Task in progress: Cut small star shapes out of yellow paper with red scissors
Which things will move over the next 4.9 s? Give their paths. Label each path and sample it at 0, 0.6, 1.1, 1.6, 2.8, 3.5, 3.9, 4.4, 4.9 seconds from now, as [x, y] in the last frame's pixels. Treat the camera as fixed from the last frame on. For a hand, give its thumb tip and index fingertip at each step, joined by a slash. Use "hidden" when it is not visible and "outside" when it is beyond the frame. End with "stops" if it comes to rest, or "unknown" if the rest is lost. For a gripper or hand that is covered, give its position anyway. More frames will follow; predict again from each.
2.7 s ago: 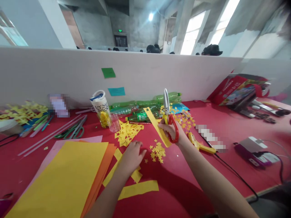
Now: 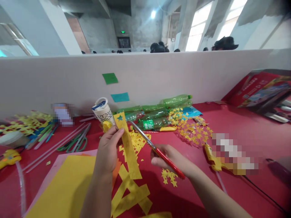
red-handled scissors: [155, 149] [153, 152] [154, 152] [151, 153] [151, 155] [150, 155] [150, 155] [152, 156] [153, 157]
yellow paper strip with star outlines: [128, 145] [131, 148] [134, 146] [132, 145] [133, 145] [134, 147] [135, 147] [136, 149] [135, 152]
left hand: [125, 129]/[126, 128] [127, 130]/[126, 136] [128, 131]/[125, 140] [125, 131]/[125, 139] [125, 130]/[125, 139] [127, 131]/[124, 142] [126, 131]/[126, 140] [121, 132]/[123, 138] [121, 134]/[124, 138]
right hand: [149, 162]/[158, 161] [150, 163]/[161, 167] [150, 163]/[162, 166] [148, 159]/[158, 171] [145, 163]/[157, 170] [143, 163]/[155, 171] [143, 164]/[155, 170] [147, 168]/[161, 173] [153, 170]/[162, 172]

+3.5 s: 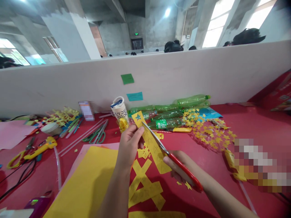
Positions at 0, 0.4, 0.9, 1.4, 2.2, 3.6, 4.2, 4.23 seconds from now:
yellow paper strip with star outlines: [151, 143] [152, 142] [153, 145] [152, 147] [160, 141] [157, 150] [146, 144] [146, 142]
left hand: [144, 127]/[142, 137] [144, 127]/[143, 136] [139, 128]/[141, 133] [139, 129]/[141, 134] [144, 129]/[146, 140] [145, 129]/[146, 139] [138, 127]/[140, 128] [139, 127]/[141, 129]
right hand: [160, 159]/[171, 169] [160, 160]/[171, 167] [164, 164]/[177, 171] [168, 167]/[178, 170] [165, 159]/[170, 172] [162, 160]/[173, 176] [161, 160]/[172, 172] [161, 159]/[172, 173]

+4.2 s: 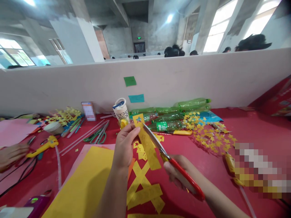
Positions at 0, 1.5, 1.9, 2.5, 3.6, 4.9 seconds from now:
yellow paper strip with star outlines: [147, 143] [138, 131] [138, 130] [137, 133] [140, 146] [151, 149]
left hand: [141, 128]/[142, 130] [140, 130]/[140, 132] [140, 130]/[138, 134] [140, 130]/[139, 134] [142, 130]/[142, 132] [145, 130]/[146, 136]

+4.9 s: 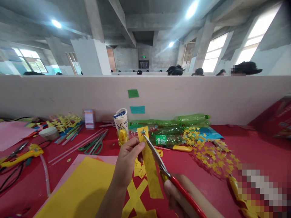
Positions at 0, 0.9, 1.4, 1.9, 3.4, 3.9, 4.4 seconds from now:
red-handled scissors: [166, 174] [169, 169] [174, 162] [166, 171] hidden [168, 172] [169, 172]
yellow paper strip with star outlines: [150, 163] [143, 157] [142, 135] [119, 151] [113, 154] stops
left hand: [145, 143]/[146, 149] [135, 139]/[135, 143] [157, 142]/[160, 148] [141, 141]/[140, 142] [142, 141]/[142, 148] stops
right hand: [164, 177]/[170, 198] [169, 171]/[175, 190] [172, 167]/[178, 187] [157, 178]/[169, 192] unknown

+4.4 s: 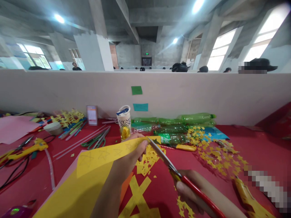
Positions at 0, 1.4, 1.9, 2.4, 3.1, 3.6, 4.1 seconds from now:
yellow paper strip with star outlines: [117, 152] [116, 147] [114, 148] [116, 147] [116, 143] [115, 142] [120, 151]
left hand: [147, 140]/[146, 147] [146, 143]/[147, 151] [145, 145]/[146, 153] [145, 145]/[144, 154] [144, 147]/[139, 160] [143, 146]/[139, 159] [148, 141]/[147, 149]
right hand: [175, 181]/[186, 193] [180, 187]/[183, 200] [179, 187]/[184, 202] [176, 185]/[185, 200] [177, 187]/[189, 200] [175, 186]/[188, 199] [175, 185]/[184, 199]

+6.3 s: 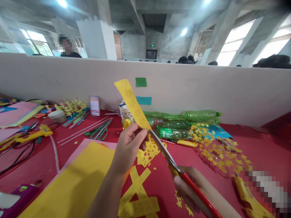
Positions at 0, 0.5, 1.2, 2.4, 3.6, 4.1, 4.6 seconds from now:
red-handled scissors: [174, 167] [176, 170] [175, 171] [177, 172] [179, 171] [178, 169] [172, 169]
yellow paper strip with star outlines: [134, 108] [141, 110] [143, 127] [148, 125] [136, 113] [135, 111] [128, 115]
left hand: [146, 130]/[148, 136] [146, 136]/[146, 142] [145, 138]/[143, 147] [144, 133]/[141, 115] [145, 132]/[146, 119] [149, 134]/[150, 120] [149, 131]/[145, 118]
right hand: [172, 174]/[183, 188] [174, 187]/[187, 197] [174, 180]/[185, 193] [173, 182]/[189, 193] [181, 184]/[189, 192] [179, 182]/[180, 191] [171, 181]/[178, 198]

